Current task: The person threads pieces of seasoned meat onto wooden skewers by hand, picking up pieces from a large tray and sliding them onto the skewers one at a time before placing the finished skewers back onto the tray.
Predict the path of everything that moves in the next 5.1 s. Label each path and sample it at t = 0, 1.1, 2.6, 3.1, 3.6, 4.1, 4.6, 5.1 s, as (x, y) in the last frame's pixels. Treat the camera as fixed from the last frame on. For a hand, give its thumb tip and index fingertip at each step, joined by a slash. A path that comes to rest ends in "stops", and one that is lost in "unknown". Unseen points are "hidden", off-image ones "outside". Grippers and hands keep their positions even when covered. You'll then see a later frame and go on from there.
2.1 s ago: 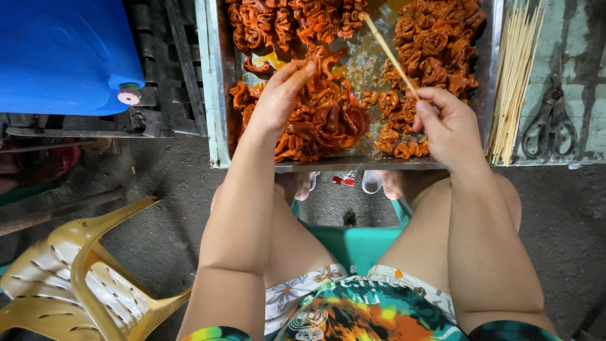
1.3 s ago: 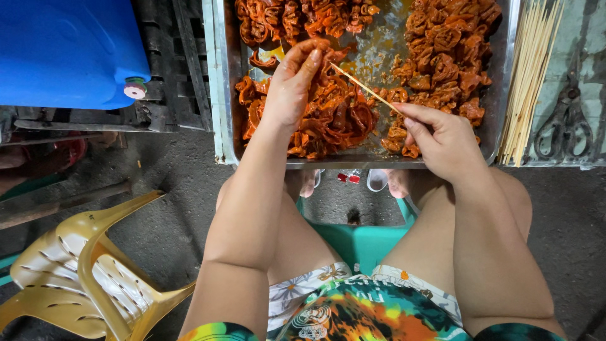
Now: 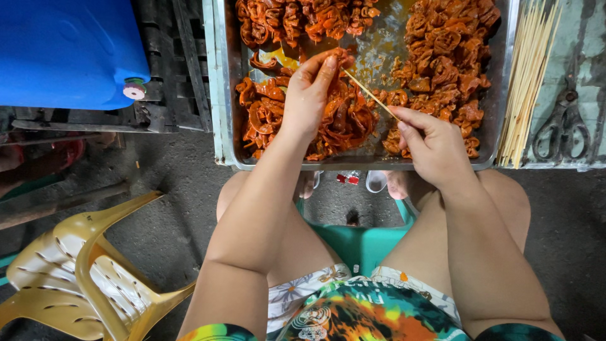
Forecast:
wide strip of seasoned meat: (339, 61) (332, 47) (328, 63) (333, 59) (341, 57) (348, 61) (357, 69) (347, 72)
left hand: (331, 61)/(340, 53) (313, 57)/(311, 41) (311, 58)/(310, 51) (312, 51)/(314, 37) (326, 60)/(327, 41) (339, 68)/(343, 49) (342, 79)/(340, 61) (327, 63)/(329, 53)

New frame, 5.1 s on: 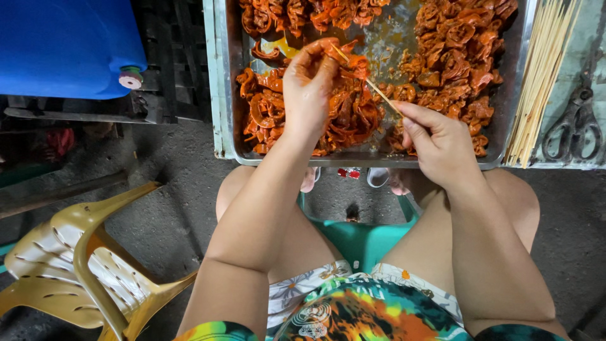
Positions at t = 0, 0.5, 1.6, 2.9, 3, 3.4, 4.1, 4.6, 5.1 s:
wooden skewer: (376, 89) (378, 94) (371, 84) (385, 69) (380, 73) (376, 77) (373, 83) stops
wide strip of seasoned meat: (352, 64) (348, 65) (371, 79) (397, 86) (393, 89) (392, 90) (390, 93) stops
left hand: (332, 55)/(333, 44) (324, 59)/(325, 41) (350, 63)/(359, 56) (327, 71)/(324, 57) (324, 66)/(327, 56) (320, 57)/(326, 49) (322, 62)/(324, 47) (317, 53)/(323, 41) (325, 54)/(328, 40)
right hand: (406, 123)/(395, 104) (407, 125)/(397, 107) (398, 116)/(391, 113) (414, 108)/(412, 110) (412, 110)/(409, 112) (408, 111)/(405, 109) stops

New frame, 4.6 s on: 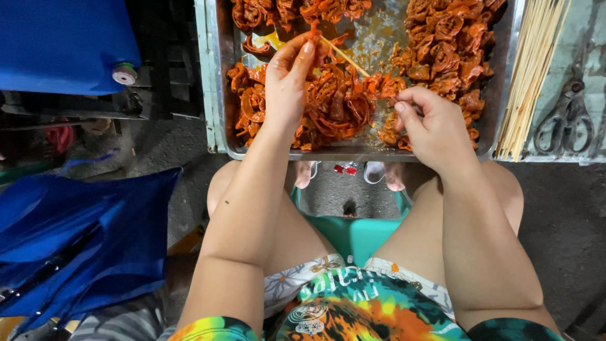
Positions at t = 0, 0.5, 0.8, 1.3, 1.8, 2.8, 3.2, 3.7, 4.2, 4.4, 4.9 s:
wooden skewer: (365, 75) (365, 78) (365, 78) (361, 79) (361, 80) (362, 80) (364, 80) (370, 77) (447, 57) (446, 55) (451, 55)
wide strip of seasoned meat: (383, 87) (385, 89) (384, 89) (383, 90) (383, 89) (384, 91) (384, 91) (387, 89) (452, 66) (451, 65) (456, 64)
thin strip of seasoned meat: (314, 33) (321, 32) (326, 36) (317, 32) (316, 32) (317, 35) (324, 35) (352, 51) (435, 20) (430, 25) (437, 21)
curled strip of seasoned meat: hidden hidden hidden hidden hidden hidden hidden hidden hidden (394, 86) (382, 114)
left hand: (309, 46)/(315, 34) (317, 47)/(320, 33) (321, 54)/(318, 33) (317, 50)/(311, 34) (315, 49)/(310, 35) (316, 49)/(312, 35) (319, 51)/(315, 35) (346, 67)/(349, 45) (375, 94)/(381, 79) (382, 98)/(398, 85) (384, 122)/(384, 116)
right hand: (398, 105)/(397, 103) (398, 107)/(398, 102) (398, 107)/(398, 104) (395, 109)/(396, 103) (395, 110)/(394, 106) (396, 111)/(396, 105) (398, 110)/(398, 105) (402, 109)/(403, 103) (462, 94)/(460, 88) (464, 96)/(463, 89) (468, 92)/(467, 86)

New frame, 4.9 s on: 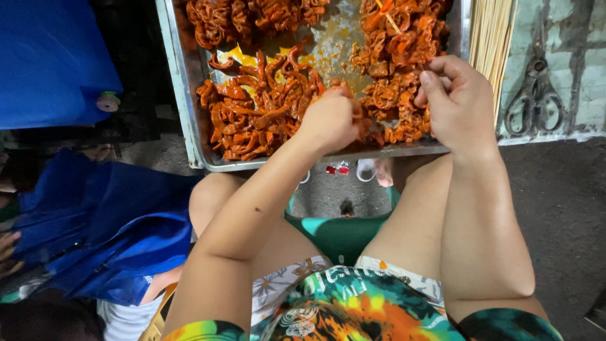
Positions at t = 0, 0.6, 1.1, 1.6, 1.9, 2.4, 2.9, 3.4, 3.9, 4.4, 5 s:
wooden skewer: (403, 40) (402, 47) (397, 50) (406, 48) (403, 51) (359, 86) (361, 84) (363, 83) (361, 93) (361, 93) (352, 89)
wide strip of seasoned meat: (410, 48) (406, 52) (399, 55) (408, 54) (406, 57) (378, 95) (381, 94) (382, 93) (379, 99) (374, 102) (372, 100)
thin strip of seasoned meat: (384, 9) (371, 22) (367, 26) (378, 25) (372, 27) (342, 74) (345, 74) (347, 71) (342, 81) (344, 83) (338, 80)
curled strip of seasoned meat: (354, 106) (343, 85) (367, 123) (349, 89) (345, 81) (316, 59) (309, 61) (309, 61) (314, 73) (316, 71) (307, 69)
left hand: (357, 114)/(356, 108) (347, 93)/(346, 75) (360, 130)/(364, 119) (358, 91)/(357, 88) (338, 79)/(343, 71) (298, 55)/(305, 47) (299, 55)/(302, 41) (299, 55)/(300, 39) (308, 61)/(311, 52) (311, 71)/(318, 60) (300, 62)/(299, 53)
right hand: (426, 74)/(425, 68) (420, 77)/(418, 77) (414, 79)/(413, 76) (425, 82)/(424, 77) (423, 83)/(423, 79) (399, 111)/(396, 106) (402, 109)/(399, 104) (403, 109)/(400, 104) (401, 114)/(398, 108) (398, 112)/(396, 106) (393, 109)/(391, 103)

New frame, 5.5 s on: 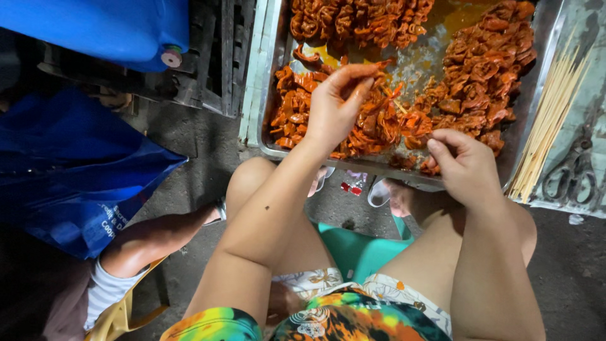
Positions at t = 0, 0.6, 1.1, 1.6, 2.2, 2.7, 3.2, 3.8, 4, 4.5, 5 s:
curled strip of seasoned meat: (375, 74) (370, 74) (373, 81) (385, 82) (377, 72) (381, 76) (380, 85) (386, 91) (389, 93) (406, 102) (398, 96)
left hand: (371, 82)/(374, 71) (353, 69)/(356, 63) (367, 75)/(371, 68) (365, 79)/(365, 65) (366, 71)/(358, 65) (357, 68)/(358, 62) (356, 81)/(370, 65) (366, 97)/(388, 58) (372, 104)/(399, 63) (403, 102)/(401, 74) (388, 115)/(390, 89)

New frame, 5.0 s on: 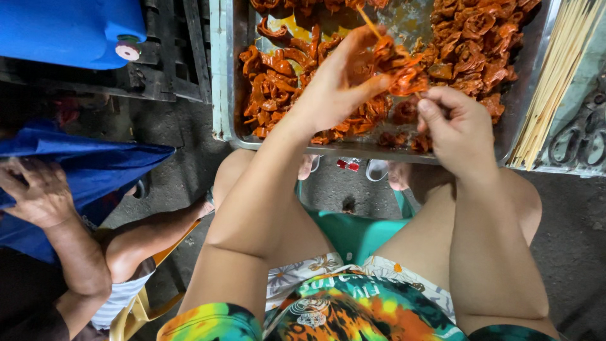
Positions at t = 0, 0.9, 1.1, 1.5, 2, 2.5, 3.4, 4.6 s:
wooden skewer: (397, 56) (420, 50) (420, 50) (420, 50) (403, 61) (401, 63) (516, 42) (466, 56)
wide strip of seasoned meat: (410, 80) (430, 72) (430, 72) (430, 73) (419, 77) (415, 79) (523, 59) (475, 71)
curled strip of seasoned meat: (391, 55) (414, 46) (413, 46) (414, 48) (396, 63) (395, 63) (515, 37) (460, 50)
small piece of seasoned meat: hidden hidden hidden (348, 60) (357, 22) (368, 21) hidden (444, 28)
piece of seasoned meat: hidden hidden hidden hidden hidden hidden (408, 102) (383, 48)
left hand: (380, 79)/(381, 48) (320, 76)/(323, 45) (353, 72)/(369, 57) (347, 64)/(347, 54) (354, 31)/(356, 17) (361, 35)/(366, 10) (398, 118)/(410, 103) (382, 42)/(379, 29)
right hand: (423, 105)/(419, 104) (444, 97)/(441, 93) (443, 96)/(441, 91) (446, 100)/(443, 97) (439, 104)/(435, 99) (434, 104)/(429, 100) (526, 88)/(525, 84) (488, 102)/(487, 93)

